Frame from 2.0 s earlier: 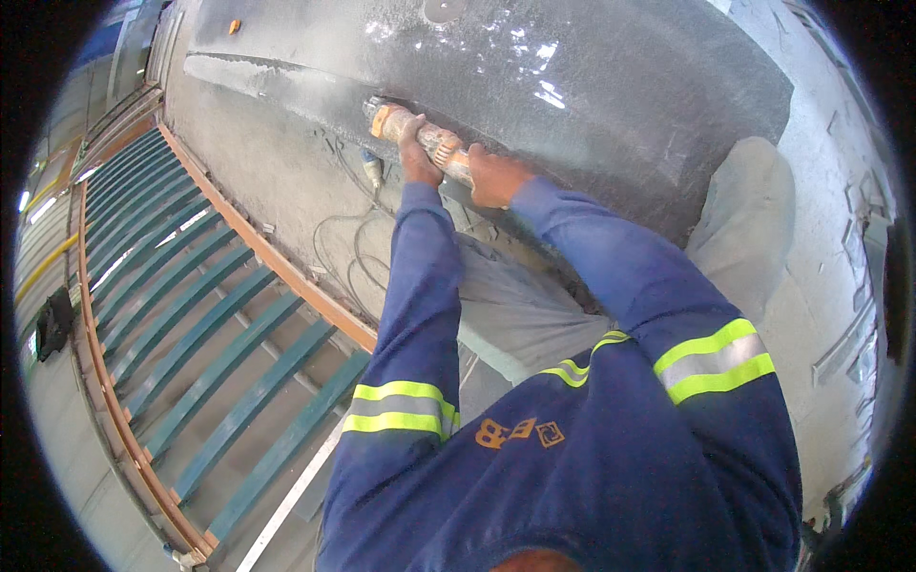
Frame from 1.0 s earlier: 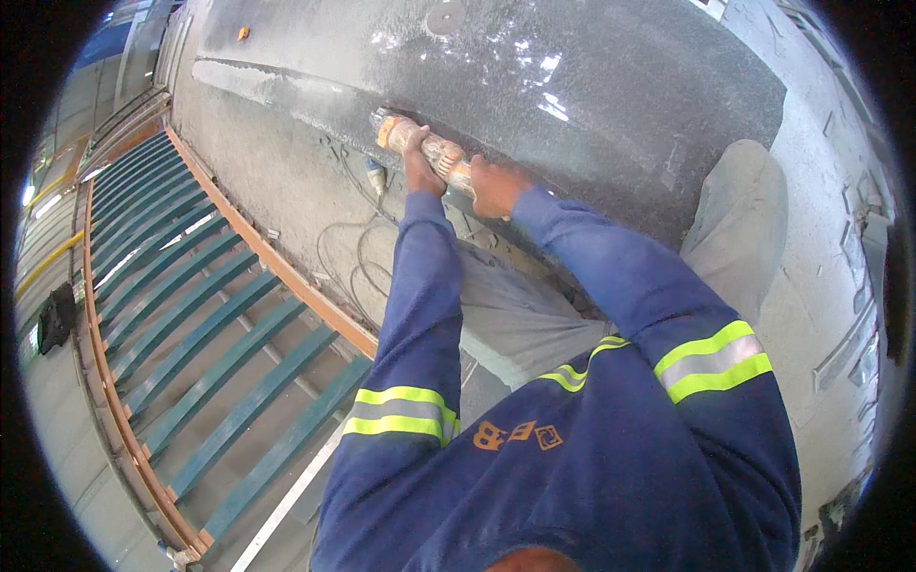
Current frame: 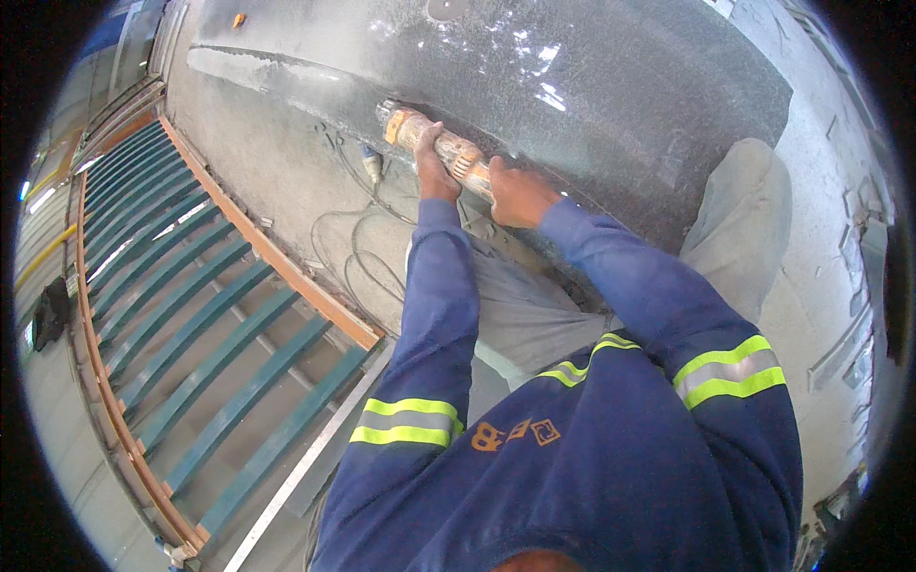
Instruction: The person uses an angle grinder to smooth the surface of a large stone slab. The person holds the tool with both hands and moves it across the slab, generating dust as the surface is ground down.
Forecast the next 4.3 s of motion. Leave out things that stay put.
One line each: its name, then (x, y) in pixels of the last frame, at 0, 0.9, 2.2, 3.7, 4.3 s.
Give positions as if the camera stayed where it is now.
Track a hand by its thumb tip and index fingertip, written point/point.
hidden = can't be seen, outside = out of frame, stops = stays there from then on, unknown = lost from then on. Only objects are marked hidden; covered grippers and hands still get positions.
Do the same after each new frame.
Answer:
right hand: (502, 202)/(502, 170) (505, 209)/(507, 176) (486, 191)/(488, 165) (502, 197)/(502, 169) (507, 205)/(508, 173)

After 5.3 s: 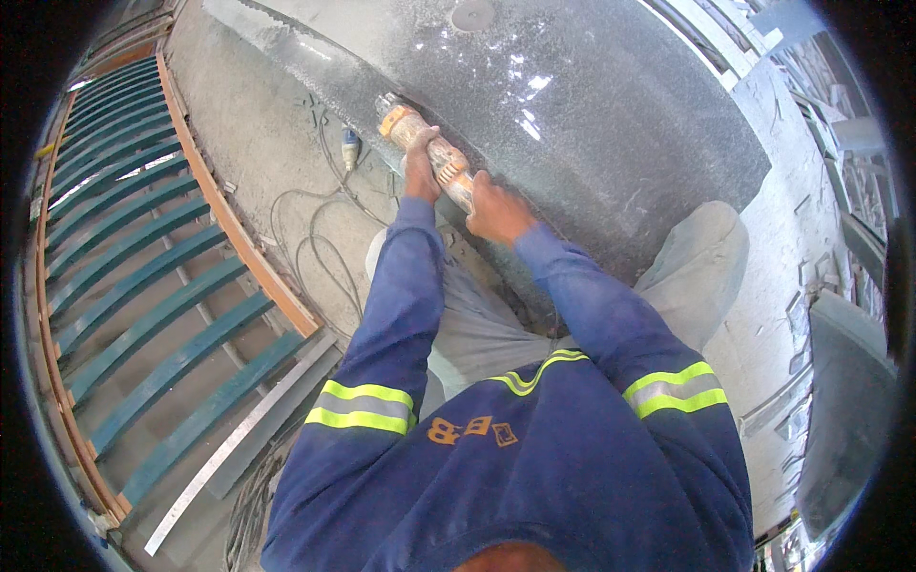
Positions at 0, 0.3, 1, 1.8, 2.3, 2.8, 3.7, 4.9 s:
right hand: (479, 215)/(485, 191) (471, 203)/(477, 177) (471, 207)/(480, 181) (471, 210)/(479, 184) (477, 223)/(486, 194) (462, 207)/(474, 178) (469, 216)/(482, 182) (473, 211)/(483, 183)

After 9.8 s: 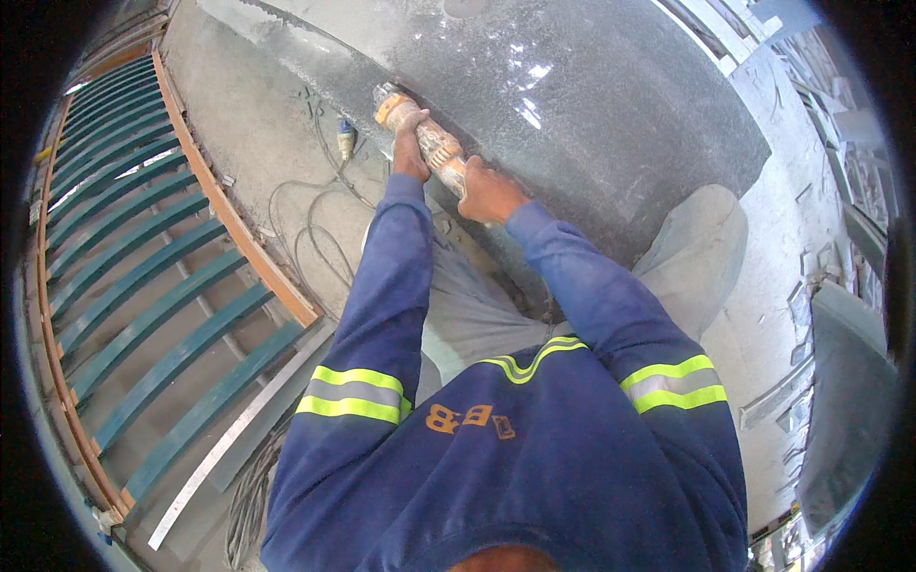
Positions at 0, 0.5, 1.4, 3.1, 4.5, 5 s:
left hand: (426, 112)/(429, 116) (430, 119)/(434, 122) (424, 115)/(430, 119) (425, 113)/(429, 117) (440, 123)/(443, 128) (440, 126)/(443, 130)
right hand: (471, 199)/(478, 173) (479, 214)/(486, 184) (474, 208)/(481, 179) (474, 204)/(481, 178) (479, 205)/(488, 177) (487, 212)/(492, 186)

